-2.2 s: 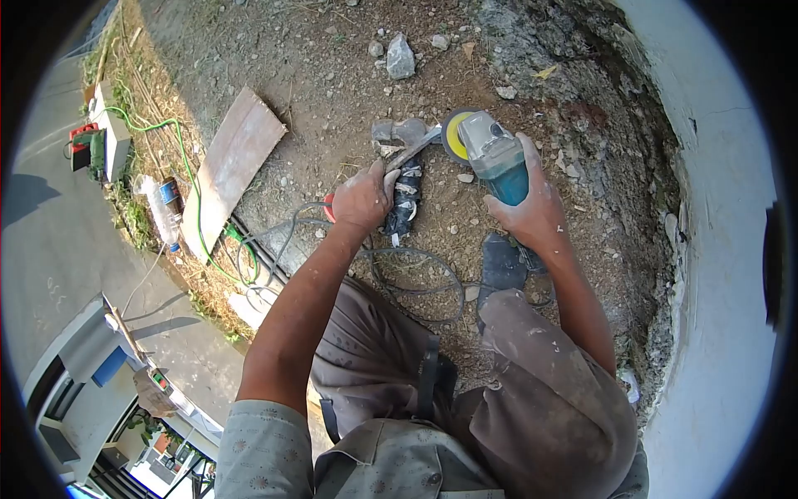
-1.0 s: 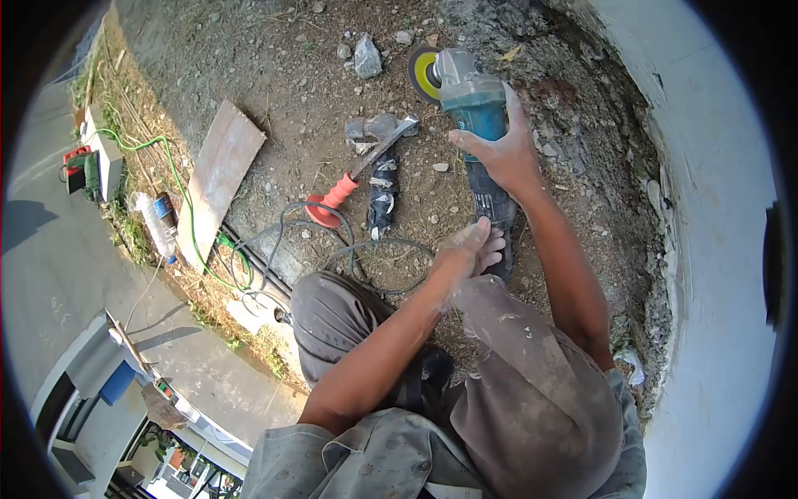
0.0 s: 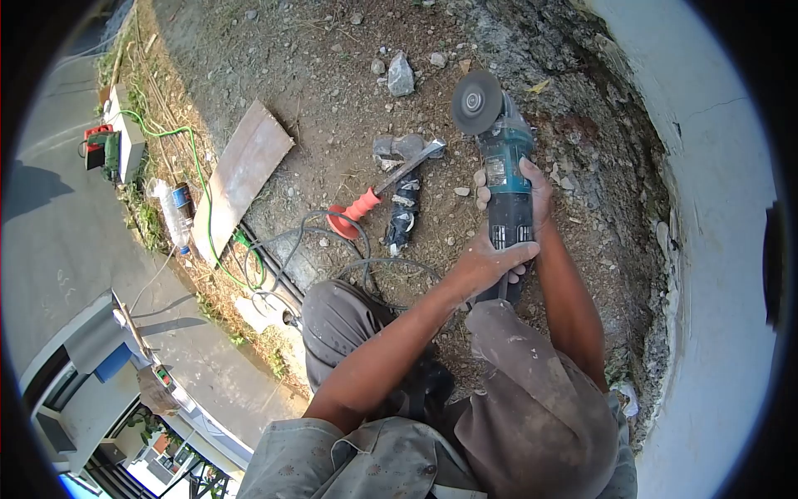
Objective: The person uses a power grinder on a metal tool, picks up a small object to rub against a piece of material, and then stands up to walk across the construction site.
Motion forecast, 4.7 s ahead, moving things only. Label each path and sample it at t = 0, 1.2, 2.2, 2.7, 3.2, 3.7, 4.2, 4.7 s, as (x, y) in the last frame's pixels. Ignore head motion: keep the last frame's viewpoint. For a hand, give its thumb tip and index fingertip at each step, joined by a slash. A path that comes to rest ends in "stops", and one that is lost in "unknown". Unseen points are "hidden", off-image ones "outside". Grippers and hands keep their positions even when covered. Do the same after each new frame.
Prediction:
teal angle grinder: (505, 171) (487, 149) (493, 164) stops
white extension cord socket: (286, 317) (286, 317) (250, 339) (271, 371) (263, 382) (278, 373) (299, 354) (262, 362)
black power plug with cord: (295, 322) (295, 322) (267, 325) (295, 346) (287, 357) (307, 340) (318, 326) (323, 337)
left hand: (531, 244)/(520, 237) (366, 306)/(358, 287) (253, 341)/(257, 340) (263, 369)/(273, 359) (246, 374)/(260, 363) (263, 369)/(270, 355) (275, 348)/(286, 341) (247, 363)/(253, 355)
right hand: (516, 160)/(485, 159) (488, 201)/(520, 154) (408, 398)/(352, 357) (277, 390)/(261, 374) (281, 392)/(272, 371) (290, 388)/(292, 371) (296, 391)/(299, 381) (303, 405)/(315, 393)

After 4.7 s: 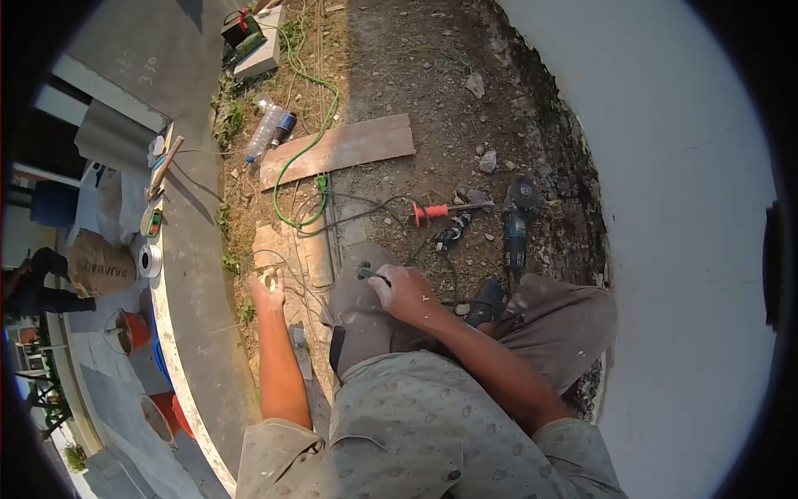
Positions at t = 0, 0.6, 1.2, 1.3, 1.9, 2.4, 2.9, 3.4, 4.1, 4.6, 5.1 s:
white extension cord socket: (267, 279) (304, 307) (320, 284) (323, 280) hidden hidden (333, 284) (333, 284) (333, 284) hidden hidden
black power plug with cord: (367, 272) (383, 229) (383, 229) (383, 229) (383, 229) (383, 229) (383, 229) hidden hidden hidden hidden
left hand: (251, 271)/(263, 269) (311, 295)/(316, 299) (330, 283)/(319, 278) (329, 282)/(321, 278) (358, 272)/(343, 263) (412, 290)/(360, 265) (407, 484)/(368, 449) outside (134, 491)/(151, 490) (154, 490)/(157, 478) (82, 400)/(87, 397)
right hand: (373, 280)/(381, 281) (482, 233)/(510, 224) (489, 228)/(498, 226) (524, 232)/(534, 223) (572, 285)/(590, 266) (569, 245)/(575, 236) (550, 419)/(560, 384) (617, 466)/(615, 463) (304, 389)/(311, 385) (85, 211)/(85, 211) (43, 241)/(45, 242)

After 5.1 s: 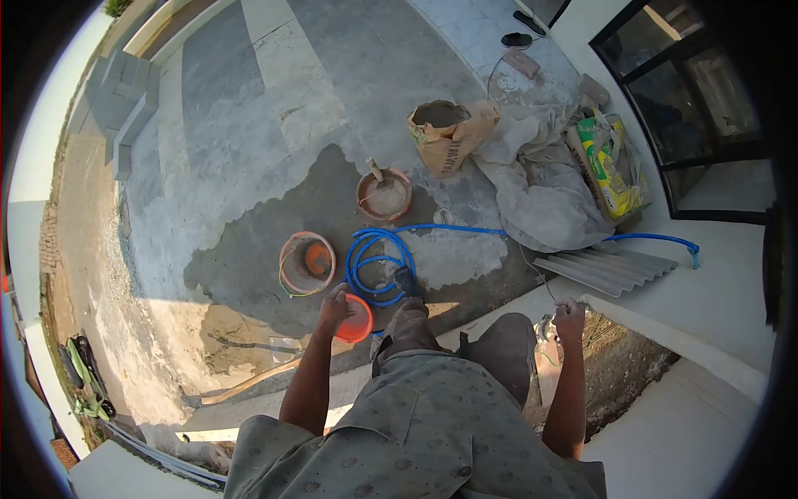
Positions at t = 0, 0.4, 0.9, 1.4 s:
left hand: (348, 298)/(346, 285) (326, 219)/(328, 210) (286, 106)/(282, 106) (322, 21)/(324, 25)
right hand: (559, 310)/(555, 305) (522, 298)/(517, 299) (480, 52)/(473, 52) (466, 18)/(465, 20)

